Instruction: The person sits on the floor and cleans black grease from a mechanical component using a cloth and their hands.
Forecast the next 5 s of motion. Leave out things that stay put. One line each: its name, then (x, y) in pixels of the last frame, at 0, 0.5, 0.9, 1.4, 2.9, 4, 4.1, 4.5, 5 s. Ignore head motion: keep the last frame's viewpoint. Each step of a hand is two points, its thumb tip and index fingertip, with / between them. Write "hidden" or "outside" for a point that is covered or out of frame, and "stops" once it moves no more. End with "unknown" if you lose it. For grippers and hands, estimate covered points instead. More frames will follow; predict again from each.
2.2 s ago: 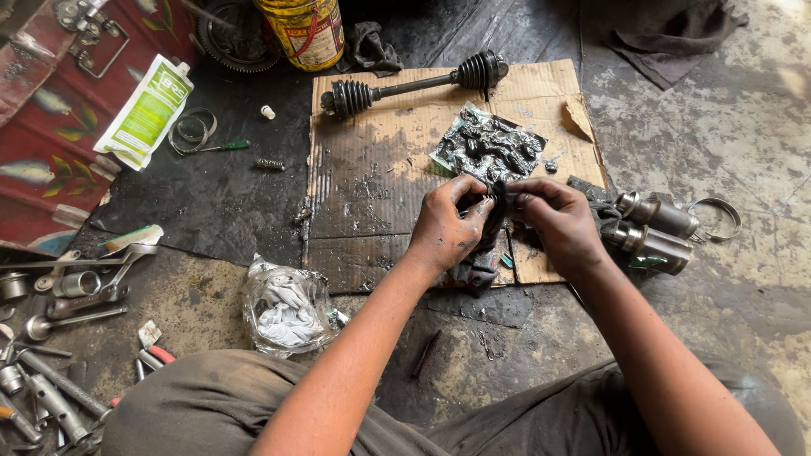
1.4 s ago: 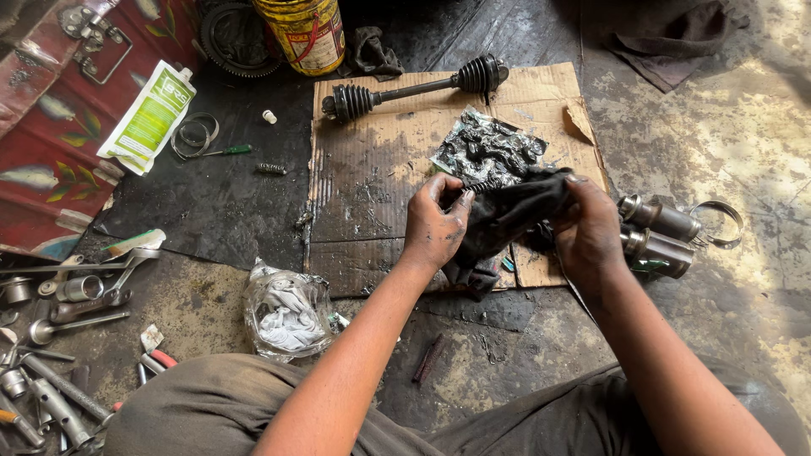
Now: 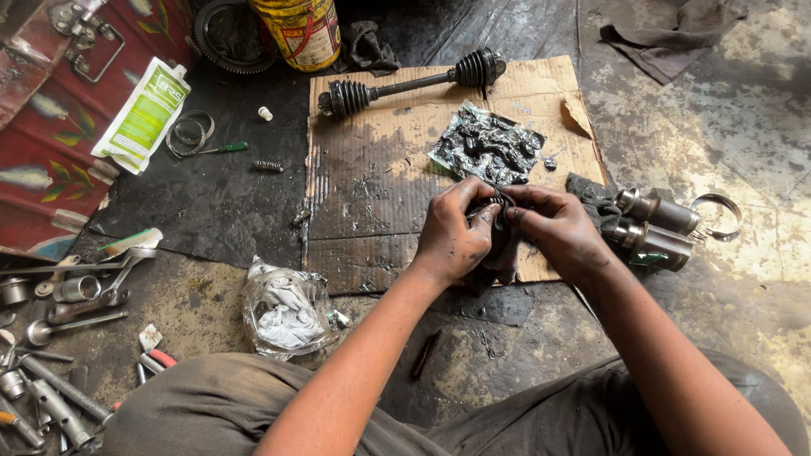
small metal coil spring: (498, 201) (500, 201) (498, 197) (496, 191) (508, 211) (502, 201) (502, 200) (505, 194) (506, 186)
black greasy cloth with red marks: (498, 247) (499, 249) (509, 242) (500, 232) (507, 248) (508, 241) (508, 241) (502, 231) (500, 228)
left hand: (495, 211)/(491, 201) (496, 209)/(493, 200) (492, 219)/(510, 207) (488, 198)/(482, 184) (493, 222)/(501, 209) (497, 212)/(497, 196) (495, 211)/(495, 194) (490, 207)/(487, 192) (486, 190)/(479, 197)
right hand: (518, 208)/(504, 194) (521, 209)/(508, 194) (521, 203)/(510, 197) (531, 198)/(510, 185) (524, 215)/(510, 203) (533, 193)/(526, 191) (527, 197)/(522, 192) (542, 186)/(535, 182) (557, 180)/(547, 178)

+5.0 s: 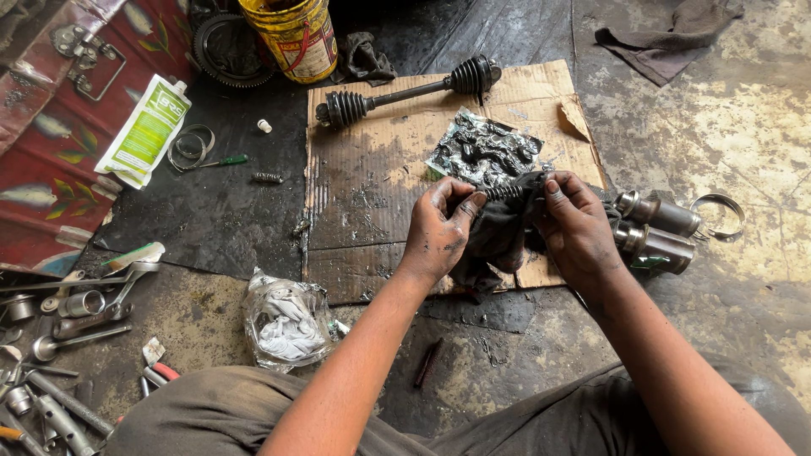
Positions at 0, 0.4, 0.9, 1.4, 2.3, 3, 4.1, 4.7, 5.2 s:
small metal coil spring: (502, 191) (494, 193) (499, 199) (499, 199) (501, 201) (506, 206) (505, 208) (487, 176) (486, 177)
black greasy cloth with red marks: (498, 233) (498, 236) (498, 245) (497, 247) (499, 250) (504, 253) (501, 256) (460, 227) (476, 232)
left hand: (482, 196)/(476, 203) (487, 196)/(480, 208) (498, 205)/(486, 207) (496, 205)/(483, 207) (499, 208)/(489, 211) (508, 220)/(497, 215) (495, 211)/(496, 202) (463, 180)/(458, 177) (464, 179)/(460, 184)
right hand: (553, 185)/(544, 183) (524, 201)/(517, 182) (510, 211)/(507, 190) (513, 209)/(505, 194) (512, 213)/(514, 200) (518, 213)/(515, 189) (516, 230)/(501, 238) (524, 230)/(528, 244) (534, 206)/(537, 211)

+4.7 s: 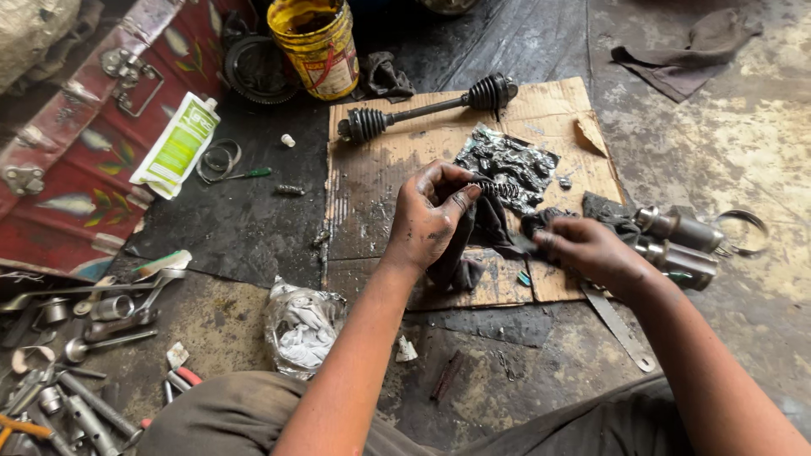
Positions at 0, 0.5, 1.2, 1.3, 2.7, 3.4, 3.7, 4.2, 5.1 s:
small metal coil spring: (498, 189) (498, 190) (515, 208) (511, 203) (496, 186) (501, 196) (502, 200) (509, 209) (510, 215)
black greasy cloth with red marks: (471, 238) (488, 243) (488, 263) (489, 258) (497, 235) (505, 242) (506, 239) (507, 251) (514, 253)
left hand: (475, 193)/(470, 189) (476, 191)/(472, 196) (505, 214)/(507, 215) (500, 209)/(504, 210) (482, 195)/(478, 194) (488, 205)/(486, 198) (491, 209)/(487, 200) (500, 215)/(493, 208) (499, 225)/(494, 215)
right hand: (536, 242)/(540, 256) (545, 218)/(548, 223) (528, 221)/(524, 215) (536, 214)/(529, 213) (522, 236)/(533, 221) (530, 233)/(532, 226) (538, 222)/(537, 219) (522, 235)/(522, 219) (531, 234)/(531, 221)

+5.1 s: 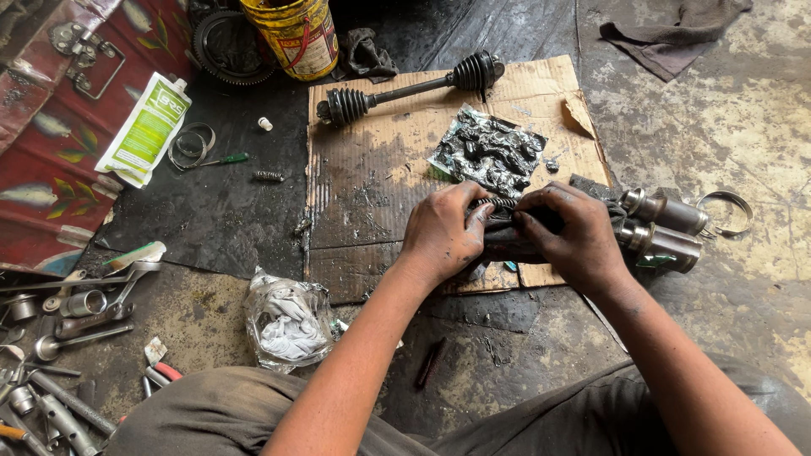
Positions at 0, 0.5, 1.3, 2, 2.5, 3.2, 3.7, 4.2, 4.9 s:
small metal coil spring: (499, 201) (503, 212) (492, 194) (490, 200) (491, 192) (489, 187) (493, 212) (498, 210) (502, 212)
black greasy cloth with red marks: (504, 241) (513, 246) (518, 251) (519, 250) (514, 254) (504, 266) stops
left hand: (489, 212)/(484, 202) (498, 222)/(497, 209) (487, 200)/(492, 188) (483, 211)/(490, 199) (485, 203)/(485, 186) (471, 177)/(460, 197) (488, 192)/(468, 213) (497, 197)/(473, 210) (501, 200)/(477, 210)
right hand: (522, 221)/(521, 207) (524, 218)/(525, 204) (525, 211)/(511, 216) (537, 202)/(529, 212) (524, 226)/(514, 226) (509, 246)/(503, 251) (508, 232)/(503, 231) (512, 239)/(501, 227) (509, 232)/(508, 224)

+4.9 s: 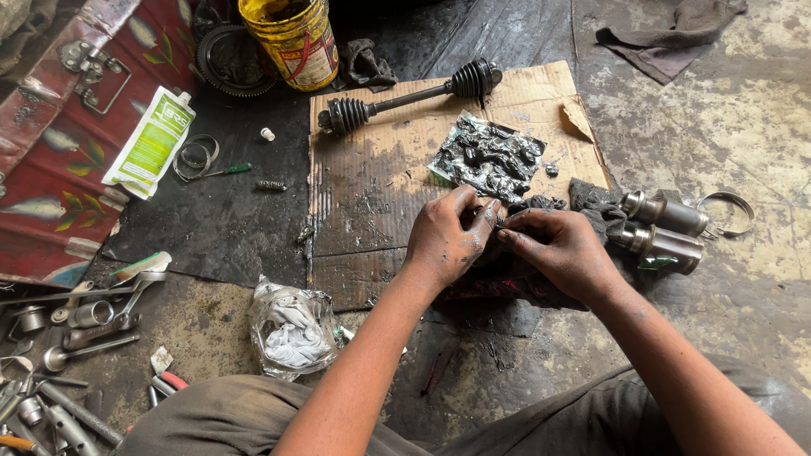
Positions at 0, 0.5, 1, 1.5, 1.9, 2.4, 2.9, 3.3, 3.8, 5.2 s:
small metal coil spring: (499, 219) (509, 222) (481, 195) (480, 195) (484, 198) (489, 206) (488, 207) (489, 210) (498, 226) (484, 212)
black greasy cloth with red marks: (507, 272) (523, 266) (544, 239) (531, 248) (516, 258) (510, 258) (512, 259) (513, 257) (519, 259) (525, 249)
left hand: (498, 207)/(475, 217) (496, 231)/(492, 220) (462, 194)/(459, 186) (475, 202)/(465, 189) (475, 208)/(471, 193) (477, 219)/(475, 203) (479, 221)/(477, 204) (477, 224)/(480, 205) (482, 237)/(495, 220) (471, 224)/(471, 208)
right hand: (507, 238)/(506, 230) (527, 221)/(523, 224) (594, 179)/(588, 186) (542, 208)/(534, 205) (512, 229)/(506, 224) (515, 231)/(506, 221) (513, 235)/(501, 221) (513, 229)/(508, 216) (523, 219)/(520, 207) (544, 211)/(555, 190)

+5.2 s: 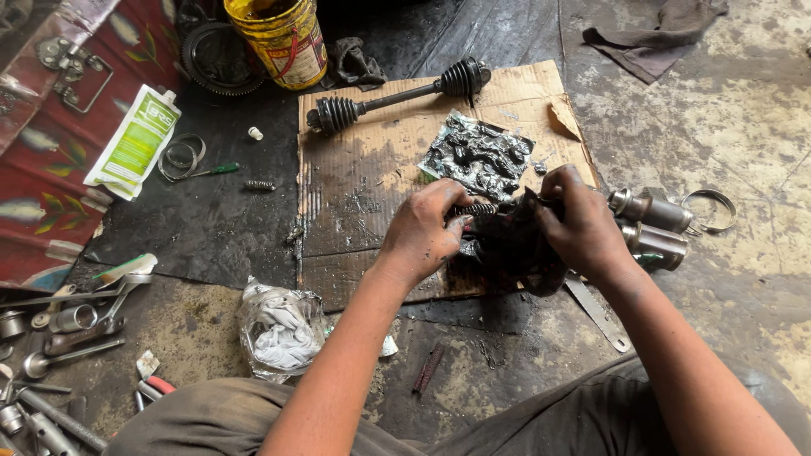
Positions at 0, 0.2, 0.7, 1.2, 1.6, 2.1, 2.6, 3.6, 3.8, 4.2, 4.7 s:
small metal coil spring: (476, 209) (478, 211) (484, 212) (494, 216) (504, 217) (501, 209) (498, 200) (495, 195) (498, 200) (512, 213) (498, 199)
black greasy cloth with red marks: (517, 246) (512, 250) (510, 252) (514, 252) (519, 253) (547, 234) (562, 215) (524, 228) (517, 233) (555, 210) (547, 212)
left hand: (464, 221)/(464, 205) (467, 222)/(464, 206) (477, 228)/(473, 207) (487, 230)/(482, 210) (479, 233)/(489, 222) (503, 259)/(516, 257) (467, 220)/(481, 201) (470, 218)/(481, 206) (483, 225)/(496, 216) (487, 227)/(504, 228) (487, 209)/(483, 186)
right hand: (536, 208)/(547, 187) (522, 215)/(537, 194) (511, 208)/(525, 210) (516, 205)/(529, 208) (517, 203)/(529, 207) (553, 172)/(560, 176) (613, 137)/(615, 143) (521, 199)/(529, 186) (514, 202)/(522, 191) (574, 164)/(581, 153) (551, 175)/(558, 168)

